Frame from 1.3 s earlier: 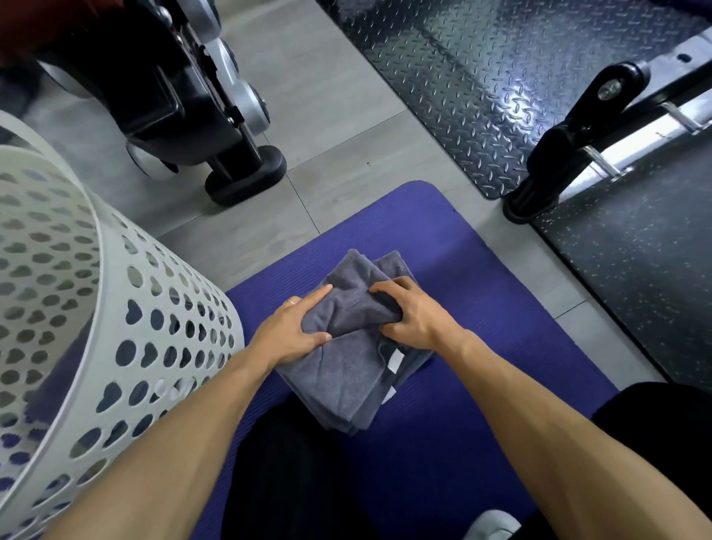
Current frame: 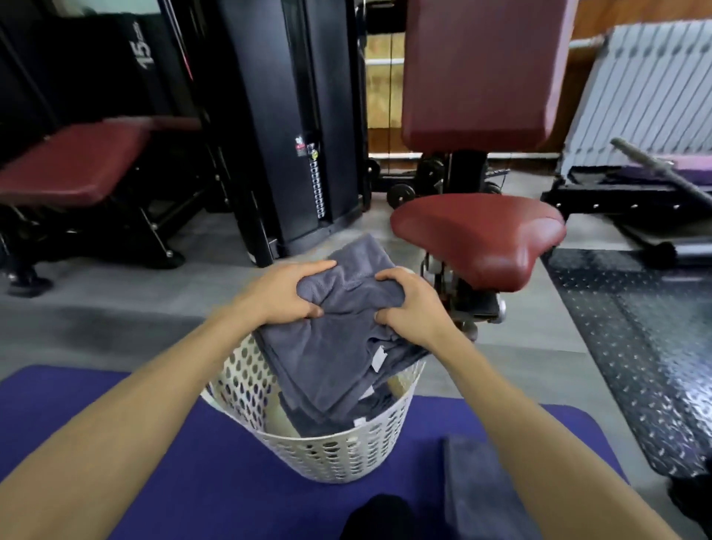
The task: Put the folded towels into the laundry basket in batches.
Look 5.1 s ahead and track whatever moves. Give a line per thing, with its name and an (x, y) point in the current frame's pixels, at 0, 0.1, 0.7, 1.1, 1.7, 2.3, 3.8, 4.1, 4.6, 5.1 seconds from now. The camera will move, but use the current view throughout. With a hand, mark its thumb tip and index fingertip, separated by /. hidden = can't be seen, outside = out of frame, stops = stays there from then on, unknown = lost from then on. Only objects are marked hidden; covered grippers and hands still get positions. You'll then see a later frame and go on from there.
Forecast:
stack of folded gray towels: (339, 334) (328, 344) (337, 378) (336, 375) (354, 383) (354, 383) (354, 383) hidden hidden hidden
folded gray towel with white tag: (485, 492) (485, 492) (485, 492) (485, 492) (485, 492) (506, 495) (432, 364) (340, 349) (333, 371) (336, 372)
left hand: (321, 313)/(334, 259) (313, 326)/(324, 280) (320, 388)/(320, 346) (318, 384)/(318, 350) (475, 427)/(482, 416) (494, 480)/(503, 446) (424, 347)/(421, 291) (323, 328)/(328, 286) (314, 351)/(311, 324) (319, 351)/(318, 329)
right hand: (377, 318)/(375, 280) (362, 328)/(362, 295) (364, 385)/(367, 352) (363, 374)/(369, 353) (534, 476)/(532, 466) outside/(576, 536) (479, 366)/(491, 309) (375, 342)/(385, 296) (356, 357)/(366, 331) (352, 364)/(365, 335)

